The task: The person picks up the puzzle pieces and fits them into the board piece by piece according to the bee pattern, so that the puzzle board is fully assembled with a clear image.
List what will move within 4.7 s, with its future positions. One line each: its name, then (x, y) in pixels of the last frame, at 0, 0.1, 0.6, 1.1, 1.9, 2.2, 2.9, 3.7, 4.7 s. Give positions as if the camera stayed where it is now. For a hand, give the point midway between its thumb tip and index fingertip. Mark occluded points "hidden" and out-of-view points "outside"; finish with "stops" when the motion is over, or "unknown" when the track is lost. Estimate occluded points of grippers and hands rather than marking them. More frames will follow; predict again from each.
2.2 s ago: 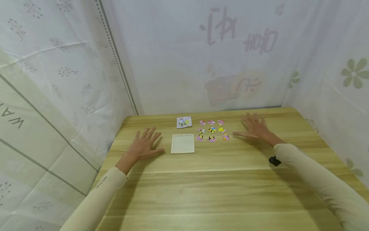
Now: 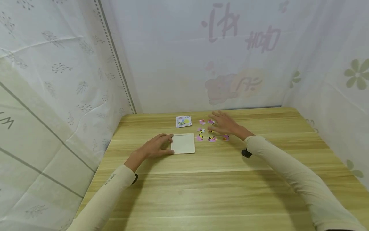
pink corner puzzle piece: (202, 122) (202, 122) (202, 122) (202, 122) (201, 123) (199, 125) (190, 133) (180, 138) (175, 138)
right hand: (205, 122) (204, 121) (200, 122) (198, 123) (198, 123) (196, 125) (186, 132) (176, 139) (173, 139)

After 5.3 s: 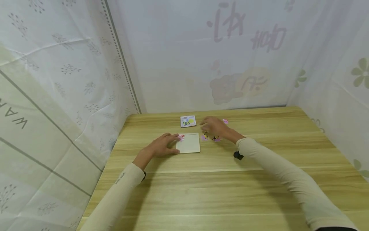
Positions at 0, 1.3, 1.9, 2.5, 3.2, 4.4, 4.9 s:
pink edge puzzle piece: hidden (214, 121) (210, 124) (203, 129) (191, 135) (185, 137) (186, 137)
right hand: (197, 127) (210, 123) (206, 126) (199, 130) (188, 136) (183, 139) (181, 139)

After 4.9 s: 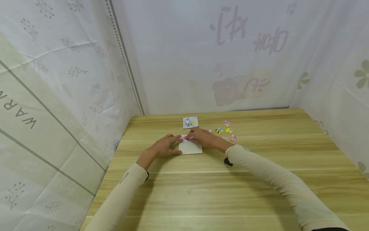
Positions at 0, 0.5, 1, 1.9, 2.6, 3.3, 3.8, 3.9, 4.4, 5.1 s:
pink corner puzzle piece with yellow tip: (227, 123) (227, 123) (227, 123) (227, 123) (227, 123) (223, 124) (215, 127) (213, 128) (207, 130) (197, 137)
right hand: (184, 140) (187, 139) (199, 131) (219, 123) (224, 124) (220, 125) (212, 129) (210, 130) (204, 132) (195, 137)

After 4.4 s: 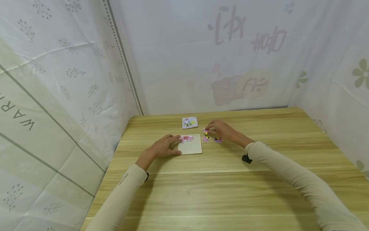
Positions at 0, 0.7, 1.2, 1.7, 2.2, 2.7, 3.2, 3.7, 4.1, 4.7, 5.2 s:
pink corner puzzle piece with yellow tip: (206, 130) (196, 137) stops
pink puzzle piece with white wing and bee stripe: (207, 131) (207, 131) (207, 131) (207, 131) (207, 131) (207, 131) (206, 131) (204, 131) (200, 134) (192, 138) (185, 142)
right hand: (203, 132) (194, 137) (192, 140) (192, 140) (201, 133) (203, 133) (202, 132) (199, 132) (196, 134) (188, 140) (183, 143)

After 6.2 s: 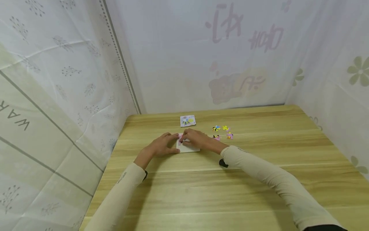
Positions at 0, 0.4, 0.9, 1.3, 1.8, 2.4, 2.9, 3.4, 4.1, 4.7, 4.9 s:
blue, yellow and black striped puzzle piece: (216, 128) (216, 128) (216, 128) (216, 128) (216, 128) (216, 128) (213, 129) (208, 132) (200, 135) (193, 139) (191, 140)
right hand: (177, 144) (177, 144) (181, 141) (192, 136) (203, 131) (212, 130) (209, 130) (206, 132) (197, 136) (190, 139) (188, 140)

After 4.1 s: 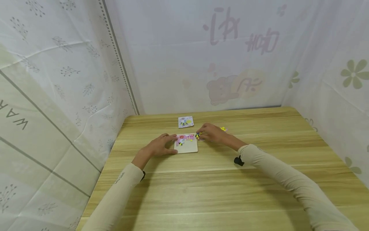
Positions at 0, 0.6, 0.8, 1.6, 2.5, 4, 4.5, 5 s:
blue, yellow and black striped puzzle piece: (198, 136) (190, 139) (188, 140) (185, 143) stops
right hand: (195, 136) (188, 140) (185, 140) (182, 144) (182, 144) (208, 132) (217, 130) (218, 131)

